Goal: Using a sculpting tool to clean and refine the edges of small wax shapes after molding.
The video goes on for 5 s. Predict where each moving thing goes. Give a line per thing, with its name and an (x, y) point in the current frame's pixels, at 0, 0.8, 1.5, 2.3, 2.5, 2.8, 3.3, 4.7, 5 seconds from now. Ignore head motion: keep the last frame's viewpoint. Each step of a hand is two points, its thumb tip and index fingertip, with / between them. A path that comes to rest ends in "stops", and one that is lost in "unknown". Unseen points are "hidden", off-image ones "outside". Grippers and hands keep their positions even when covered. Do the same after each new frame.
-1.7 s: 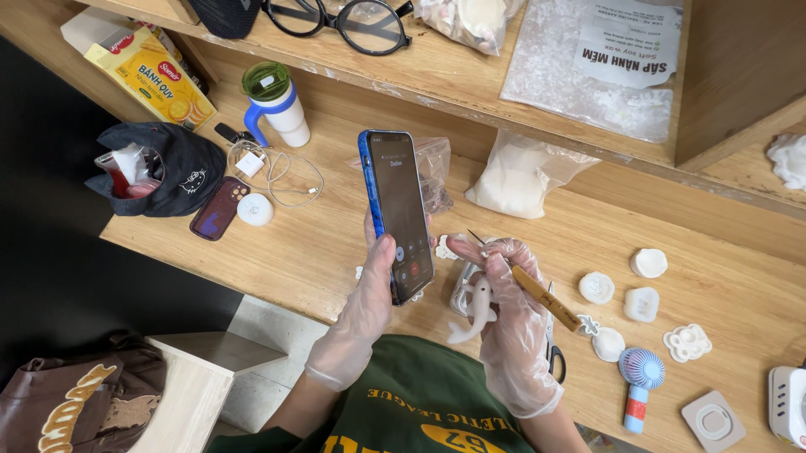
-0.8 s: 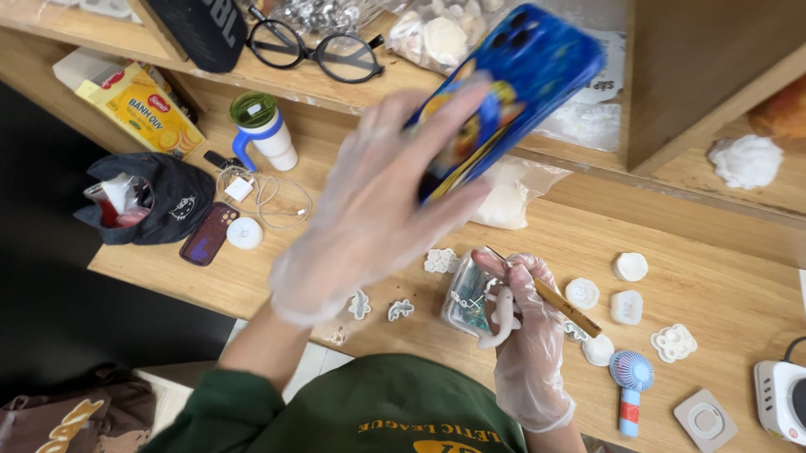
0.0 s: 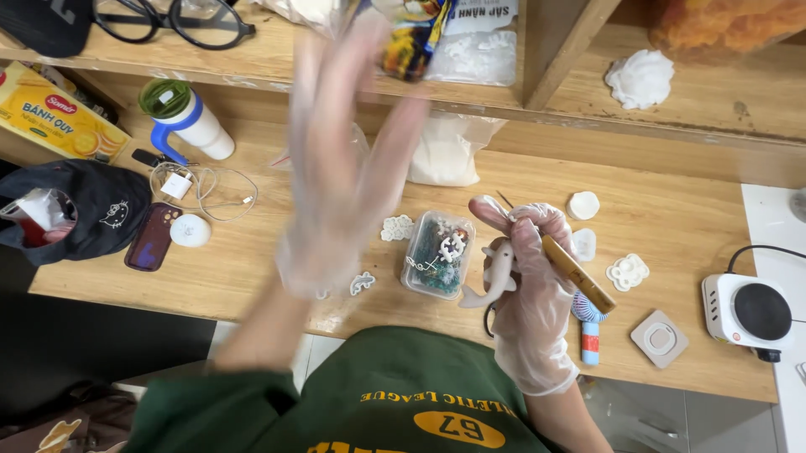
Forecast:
small white wax dolphin figure: (497, 274) (483, 256) (468, 260) (473, 257) (477, 262) (478, 268) (479, 269) (477, 254) (490, 270)
wooden-handled sculpting awl: (567, 264) (558, 289) (537, 318) (526, 306) (536, 308) (543, 316) (546, 323) (559, 312) (598, 313)
left hand: (426, 104)/(389, 40) (487, 277)/(491, 243) (477, 267)/(488, 233) (479, 267)/(485, 238) (479, 272)/(487, 245) (487, 278)/(489, 249) (489, 279)/(491, 254) (485, 267)/(480, 234) (500, 282)/(502, 254)
right hand: (522, 220)/(518, 220) (519, 237)/(519, 231) (502, 260)/(518, 268) (495, 267)/(511, 246) (498, 270)/(511, 249) (499, 279)/(509, 264) (501, 271)/(511, 273) (505, 262)/(517, 257) (535, 264)/(542, 257)

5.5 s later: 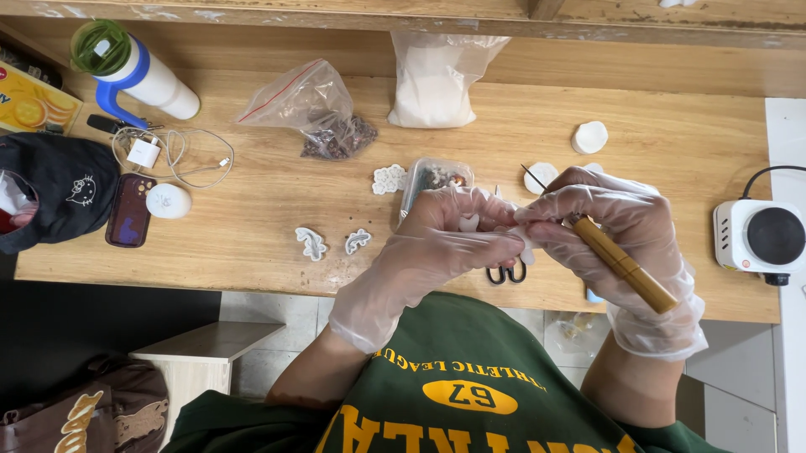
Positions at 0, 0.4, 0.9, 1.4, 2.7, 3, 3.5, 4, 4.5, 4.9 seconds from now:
small white wax dolphin figure: (497, 232) (497, 232) (497, 231) (494, 238) (503, 233) (498, 233) (495, 227) (497, 230) (525, 232) (521, 224)
wooden-handled sculpting awl: (612, 254) (614, 252) (608, 257) (620, 255) (635, 253) (618, 264) (620, 263) (624, 261) (681, 270) (746, 308)
left hand: (516, 247)/(523, 227) (517, 252)/(525, 231) (517, 246)/(522, 229) (521, 267)/(523, 250) (523, 251)/(528, 229) (521, 246)/(521, 224) (522, 242)/(520, 220) (519, 243)/(525, 222) (510, 242)/(520, 222) (500, 220)/(525, 208)
right hand: (531, 232)/(527, 220) (529, 234)/(528, 220) (529, 231)/(524, 217) (530, 269)/(529, 242) (547, 225)/(548, 212) (530, 232)/(539, 217) (536, 227)/(545, 223) (537, 224)/(544, 223) (591, 217)/(584, 214) (615, 239)/(610, 229)

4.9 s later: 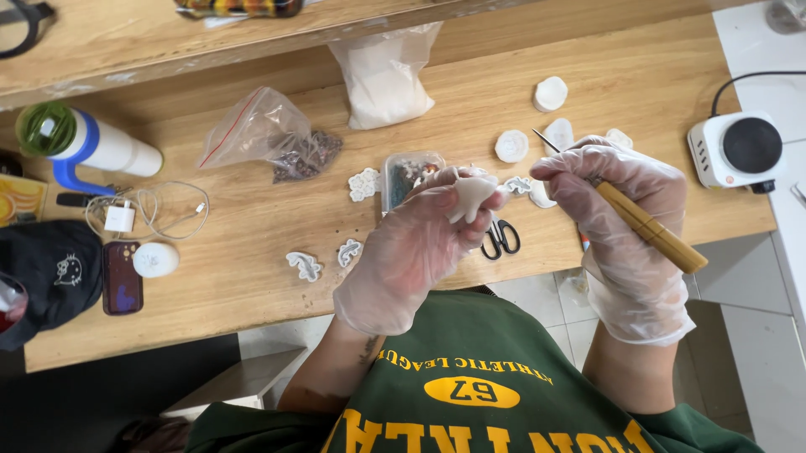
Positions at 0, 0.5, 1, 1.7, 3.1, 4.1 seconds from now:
small white wax dolphin figure: (471, 196) (553, 208) (650, 209) (570, 215) (674, 258) outside
wooden-handled sculpting awl: (637, 216) (689, 240) (635, 229) (538, 220) (529, 217) (529, 217)
left hand: (449, 196)/(472, 180) (529, 208)/(543, 186) (639, 226)/(639, 193) (551, 220)/(559, 204) (660, 254)/(668, 245) outside
right hand: (555, 188)/(552, 181) (646, 198)/(646, 182) (641, 230)/(644, 251) (555, 243)/(558, 242) (601, 326)/(601, 322) outside

